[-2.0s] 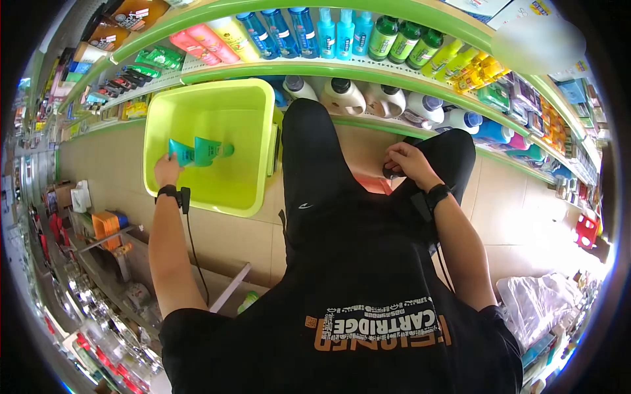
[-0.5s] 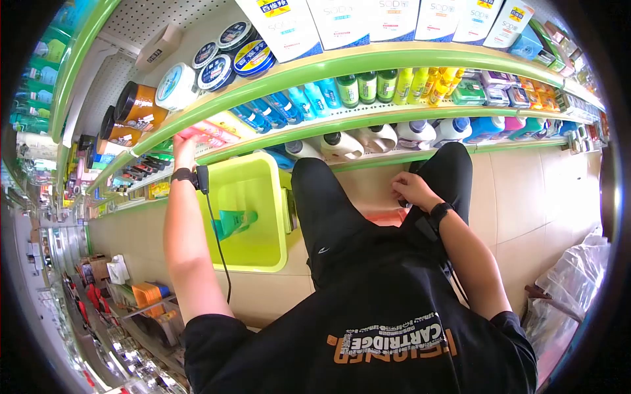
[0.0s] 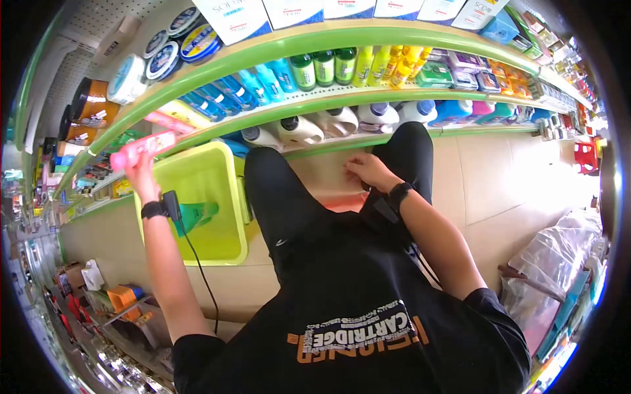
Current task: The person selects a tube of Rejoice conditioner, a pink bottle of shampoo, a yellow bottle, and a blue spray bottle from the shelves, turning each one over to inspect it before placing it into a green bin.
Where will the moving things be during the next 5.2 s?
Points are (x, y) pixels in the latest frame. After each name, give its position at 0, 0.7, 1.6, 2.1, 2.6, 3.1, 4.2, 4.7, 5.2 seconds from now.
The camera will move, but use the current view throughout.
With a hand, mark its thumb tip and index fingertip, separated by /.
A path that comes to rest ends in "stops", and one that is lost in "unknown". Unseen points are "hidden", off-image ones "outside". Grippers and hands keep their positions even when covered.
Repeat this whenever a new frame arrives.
coral pink floral bottle: (145, 150) (296, 197) (355, 164) (356, 171) (357, 171) (357, 171) (357, 171) (353, 169) (331, 184)
left hand: (145, 151)/(135, 148) (280, 189)/(275, 172) (342, 217)/(341, 190) (336, 228)/(346, 200) (338, 224)/(348, 198) (339, 223)/(348, 198) (338, 222)/(351, 200) (358, 220)/(341, 184) (313, 214)/(346, 203)
right hand: (347, 165)/(346, 170) (337, 168)/(324, 165) (378, 156)/(355, 144) (387, 159)/(355, 139) (388, 156)/(355, 140) (388, 156)/(356, 140) (385, 155)/(355, 141) (357, 176)/(353, 141) (352, 196)/(328, 164)

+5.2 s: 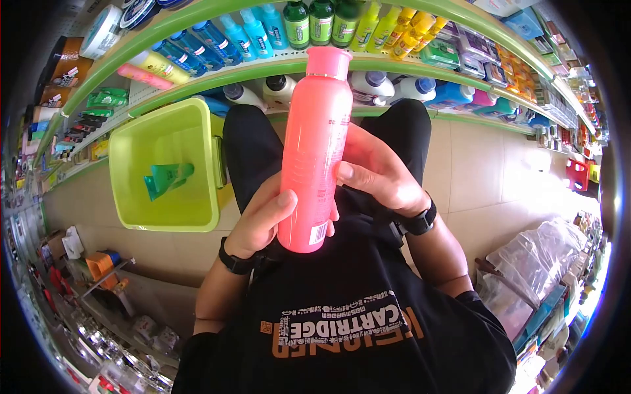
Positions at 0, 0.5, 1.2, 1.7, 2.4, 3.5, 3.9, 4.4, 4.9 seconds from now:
coral pink floral bottle: (314, 151) (322, 137) (298, 159) (311, 169) (177, 165) (146, 145) (147, 149) (157, 156) (154, 161)
left hand: (287, 186)/(329, 174) (316, 172)/(319, 148) (309, 184)/(312, 154) (302, 195)/(336, 174) (188, 159)/(191, 139) (147, 139)/(137, 139) (147, 146)/(132, 148) (156, 158)/(145, 157) (151, 159)/(143, 158)
right hand: (338, 168)/(312, 127) (325, 166)/(331, 117) (328, 166)/(326, 155) (334, 160)/(312, 129) (320, 135)/(308, 131) (331, 142)/(330, 146) stops

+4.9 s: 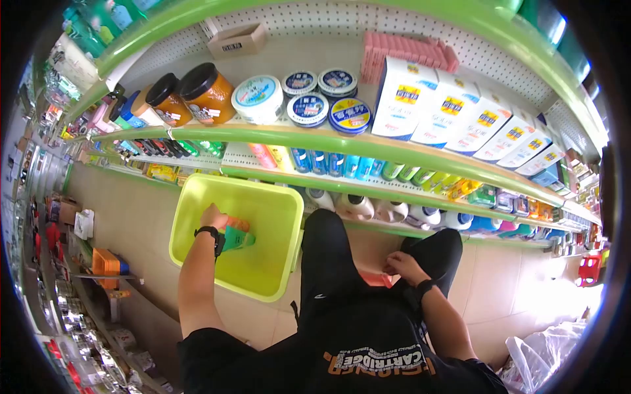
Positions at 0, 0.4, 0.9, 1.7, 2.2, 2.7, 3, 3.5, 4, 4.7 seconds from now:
light pink bottle with bright pink cap: (263, 156) (263, 156) (259, 154) (338, 267) (404, 261) (421, 262) (415, 262) (420, 265) (420, 262) (397, 271)
left hand: (228, 219)/(218, 212) (253, 146)/(245, 135) (260, 147)/(242, 132) (331, 252)/(327, 244) (382, 265)/(389, 265) (401, 300)/(395, 281) (401, 305)/(389, 281) (402, 307)/(389, 281) (396, 296)/(391, 272) (394, 301)/(395, 278)
right hand: (388, 259)/(385, 263) (389, 262)/(386, 265) (388, 262)/(385, 267) (391, 269)/(386, 265) (419, 268)/(405, 255) (441, 262)/(427, 244) (432, 263)/(423, 246) (437, 275)/(425, 246) (433, 272)/(425, 244) (413, 284)/(400, 260)

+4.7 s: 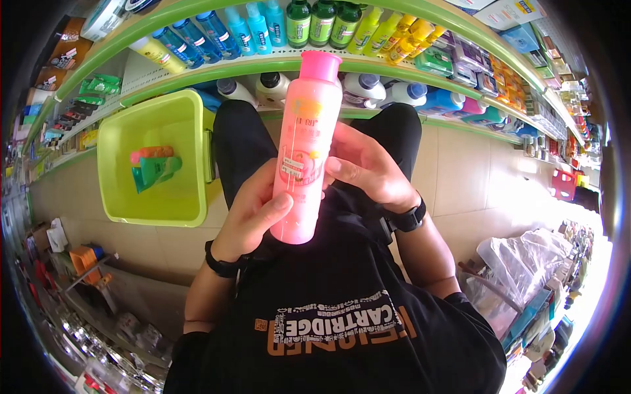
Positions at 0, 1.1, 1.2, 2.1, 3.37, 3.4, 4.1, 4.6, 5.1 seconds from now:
light pink bottle with bright pink cap: (306, 148) (299, 155) (297, 156) (291, 167) (266, 165) (263, 164) (156, 143) (164, 150) (166, 148)
left hand: (290, 196)/(306, 160) (304, 175)/(305, 152) (301, 176)/(306, 153) (259, 161)/(309, 170) (200, 150)/(207, 124) (202, 152)/(209, 129) (150, 136)/(139, 138) (157, 145)/(148, 149) (152, 88)/(136, 79)
right hand: (326, 163)/(303, 130) (318, 167)/(306, 130) (320, 165)/(308, 127) (309, 168)/(303, 128) (320, 194)/(292, 168) (320, 193)/(291, 167) (354, 126)/(351, 122) (351, 126)/(349, 122) (349, 128)/(346, 124)

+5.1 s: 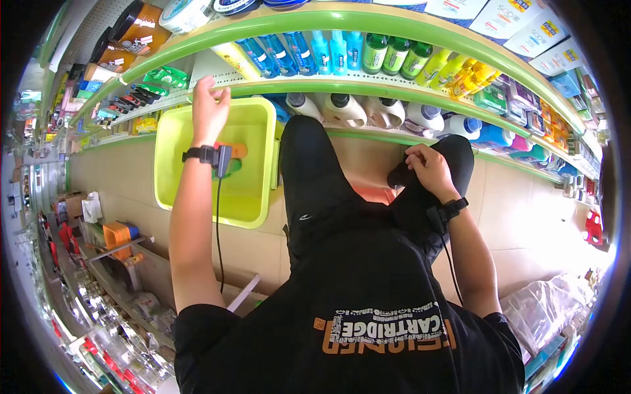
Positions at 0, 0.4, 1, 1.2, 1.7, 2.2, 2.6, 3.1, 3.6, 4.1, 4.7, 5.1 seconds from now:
yellow bottle with white cap: (238, 61) (239, 61) (220, 78) (229, 97) (388, 167) (426, 156) (418, 165) (420, 169) (416, 169) (428, 172) (423, 178) (422, 178)
left hand: (228, 91)/(211, 79) (242, 53)/(228, 44) (225, 80)/(210, 70) (217, 96)/(206, 87) (386, 159)/(377, 146) (398, 202)/(400, 180) (408, 215)/(407, 188) (406, 224)/(403, 193) (411, 204)/(411, 175) (421, 217)/(421, 184) (417, 228)/(426, 199) (417, 229)/(425, 200)
right hand: (412, 157)/(410, 153) (419, 161)/(417, 157) (418, 160)/(416, 156) (417, 159)/(413, 156) (385, 190)/(386, 155) (435, 172)/(423, 145) (435, 182)/(414, 146) (437, 181)/(416, 143) (453, 162)/(430, 143) (454, 180)/(437, 130) (449, 191)/(433, 131) (447, 191)/(432, 131)

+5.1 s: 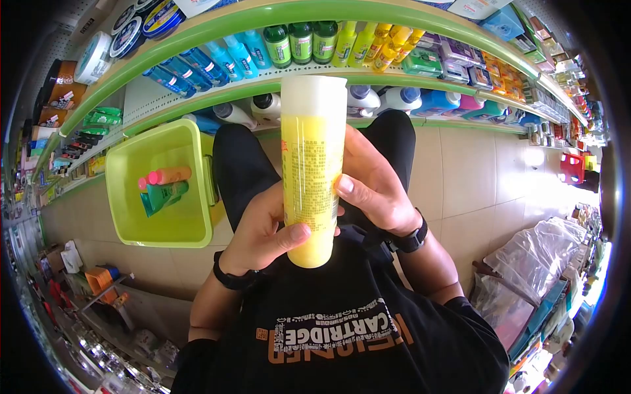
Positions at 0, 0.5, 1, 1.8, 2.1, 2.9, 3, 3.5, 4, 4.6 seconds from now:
yellow bottle with white cap: (313, 170) (309, 172) (309, 175) (301, 175) (308, 169) (297, 137) (302, 142) (286, 174) (129, 200) (173, 193)
left hand: (309, 230)/(329, 191) (306, 231)/(327, 194) (305, 230)/(327, 194) (300, 213)/(323, 190) (302, 203)/(324, 185) (303, 168)/(305, 151) (308, 173)/(311, 164) (237, 164)/(239, 138) (137, 194)/(117, 179) (174, 191)/(162, 180)
right hand: (337, 180)/(318, 115) (331, 185)/(315, 119) (330, 185)/(315, 121) (313, 191)/(312, 126) (318, 182)/(315, 122) (291, 146)/(288, 133) (294, 147)/(292, 136) (281, 157)/(269, 174) (331, 121)/(321, 129) (338, 145)/(335, 143)

